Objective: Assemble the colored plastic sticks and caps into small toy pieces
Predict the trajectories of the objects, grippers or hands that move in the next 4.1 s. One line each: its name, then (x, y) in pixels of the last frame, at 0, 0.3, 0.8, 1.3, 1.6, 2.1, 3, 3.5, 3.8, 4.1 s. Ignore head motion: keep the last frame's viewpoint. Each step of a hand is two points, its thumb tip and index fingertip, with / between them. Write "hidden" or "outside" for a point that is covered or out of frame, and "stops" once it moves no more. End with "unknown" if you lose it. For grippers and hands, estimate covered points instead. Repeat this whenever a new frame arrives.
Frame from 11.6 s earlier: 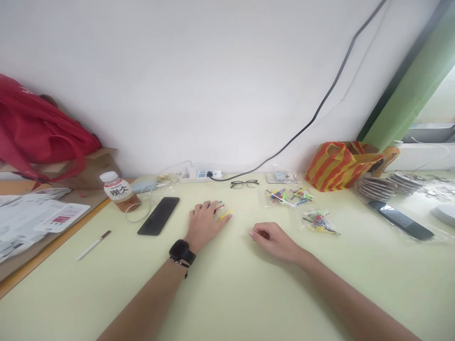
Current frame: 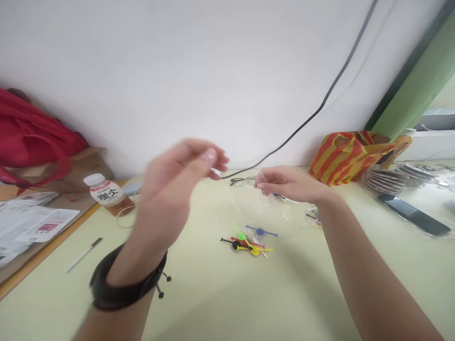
clear plastic bag: (257, 207) (261, 224) (242, 197) (238, 185) (239, 186) (242, 190) (239, 190) (244, 189) (244, 189) (236, 191)
left hand: (216, 160)/(226, 158) (250, 196)/(244, 202) (226, 180)/(225, 186) (223, 172)/(221, 172) (223, 177)/(224, 169) (227, 177)/(223, 174) (221, 170)/(226, 170) (223, 168)/(234, 174) (218, 165)/(233, 172) (220, 176)/(232, 176)
right hand: (259, 191)/(263, 193) (251, 202)/(260, 204) (262, 196)/(259, 190) (250, 171)/(252, 169) (252, 171)/(254, 168) (254, 174)/(257, 169) (267, 172)/(255, 181) (288, 191)/(237, 182) (288, 189)/(234, 180) (266, 235)/(233, 205)

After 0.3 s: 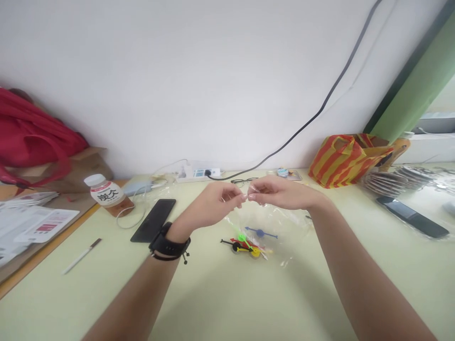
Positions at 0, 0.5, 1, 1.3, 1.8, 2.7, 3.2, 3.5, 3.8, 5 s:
clear plastic bag: (262, 225) (243, 199) (239, 186) (240, 187) (243, 192) (240, 192) (245, 190) (245, 191) (237, 192) (242, 215)
left hand: (251, 197)/(245, 203) (228, 182)/(226, 187) (225, 173)/(222, 174) (225, 178)/(225, 170) (228, 178)/(225, 175) (222, 171)/(227, 172) (225, 170)/(235, 175) (220, 167)/(234, 173) (221, 178)/(233, 177) (230, 221)/(233, 205)
right hand: (252, 203)/(261, 206) (263, 197)/(260, 191) (251, 172)/(253, 171) (253, 173)/(255, 169) (255, 176)/(258, 171) (268, 174)/(256, 182) (289, 193)/(238, 184) (290, 191)/(235, 181) (268, 237)/(234, 207) (272, 243)/(273, 236)

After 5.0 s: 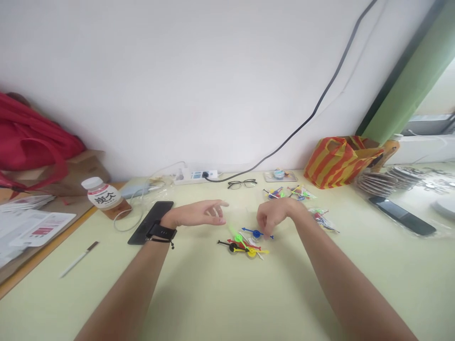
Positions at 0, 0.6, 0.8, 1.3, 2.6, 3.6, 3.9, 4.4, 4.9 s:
clear plastic bag: (238, 217) (238, 213) (240, 207) (238, 210) (234, 203) (237, 210) (237, 208) (234, 210) (221, 201)
blue plastic stick with disc: (257, 234) (262, 195) (258, 184) (240, 202) (215, 212) (226, 218) (225, 218) (225, 217) (217, 206)
green plastic stick with disc: (238, 238) (238, 238) (238, 238) (238, 238) (257, 174) (232, 209) (229, 212) (229, 210) (218, 198)
left hand: (227, 223)/(230, 207) (226, 219)/(230, 210) (225, 213)/(233, 208) (228, 210)/(241, 208) (219, 201)/(232, 200) (231, 207)/(244, 201) (229, 205)/(243, 200) (224, 189)/(242, 203) (221, 194)/(222, 192)
right hand: (268, 243)/(269, 237) (268, 193)/(268, 196) (264, 181)/(263, 186) (247, 192)/(247, 193) (266, 165)/(267, 165) (243, 200)/(244, 199) (247, 179)/(245, 198) (253, 179)/(248, 180) (240, 243)/(255, 239)

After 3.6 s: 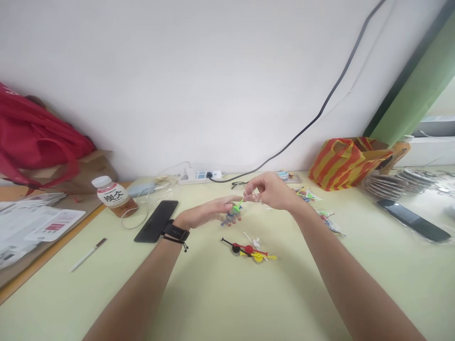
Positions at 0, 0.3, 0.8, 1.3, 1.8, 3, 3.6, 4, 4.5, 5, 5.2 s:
clear plastic bag: (240, 209) (241, 208) (237, 210) (225, 201) (231, 199) (241, 196) (241, 197) (237, 198) (233, 196) (234, 199) (236, 199)
blue plastic stick with disc: (230, 218) (229, 217) (229, 216) (221, 205) hidden (231, 206) (232, 208) (230, 204) hidden hidden hidden
green plastic stick with disc: (236, 208) (233, 212) (233, 210) (222, 198) (225, 195) (235, 202) (236, 203) (233, 198) (228, 197) (230, 201) (232, 203)
white plastic stick with disc: (255, 242) (255, 242) (255, 242) (255, 243) hidden (251, 178) (253, 182) hidden hidden hidden hidden
red plastic stick with disc: (249, 249) (249, 249) (249, 249) (249, 249) (249, 249) (249, 249) (249, 249) (249, 249) (251, 250) (244, 187) (251, 171)
black plastic stick with disc: (235, 248) (235, 248) (235, 248) (235, 248) (235, 248) (235, 248) (235, 248) (235, 248) (235, 250) (247, 175) (255, 162)
left hand: (234, 206)/(248, 201) (233, 204)/(247, 200) (227, 188)/(245, 203) (225, 194)/(226, 191) (233, 197)/(231, 192) (241, 204)/(239, 197) (242, 206)/(242, 199) (238, 202)/(235, 194) (235, 199)/(231, 192) (236, 203)/(234, 195) (239, 206)/(237, 197)
right hand: (246, 200)/(248, 199) (251, 179)/(249, 198) (257, 179)/(252, 180) (244, 243)/(258, 239) (253, 230)/(253, 229) (265, 177)/(259, 177) (266, 177)/(262, 175) (264, 185)/(263, 189) (239, 258)/(240, 254) (250, 178)/(255, 176) (256, 167)/(263, 167)

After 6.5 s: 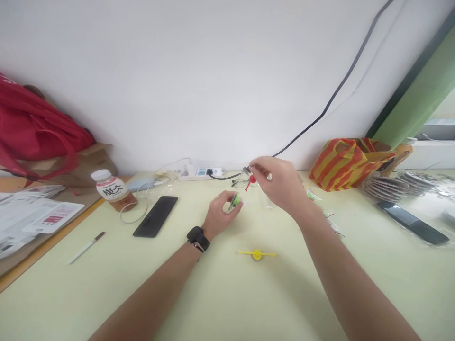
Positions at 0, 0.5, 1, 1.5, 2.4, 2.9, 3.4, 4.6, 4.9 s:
red plastic stick with disc: (252, 179) (247, 184) (241, 199) (242, 199) (240, 199) (239, 205) (238, 204) (241, 206) (241, 208)
black plastic stick with disc: (248, 170) (243, 176) (249, 182) (251, 184) (244, 196) (244, 199) (243, 201) (247, 203) (247, 204)
yellow plastic stick with disc: (257, 255) (257, 255) (257, 255) (257, 255) (257, 248) (248, 197) (252, 175) (238, 202) (237, 201)
left hand: (241, 203)/(241, 198) (241, 203)/(240, 197) (241, 202)/(239, 196) (242, 203)/(241, 197) (241, 204)/(236, 189) (242, 205)/(240, 197) (244, 208)/(242, 202) (247, 208)/(243, 211) (246, 207)/(242, 211)
right hand: (257, 169)/(251, 173) (253, 176)/(247, 182) (257, 181)/(252, 185) (260, 182)/(251, 180) (252, 245)/(240, 249) (251, 185)/(251, 185) (264, 158)/(270, 159) (249, 185)/(246, 185) (242, 181)/(246, 192)

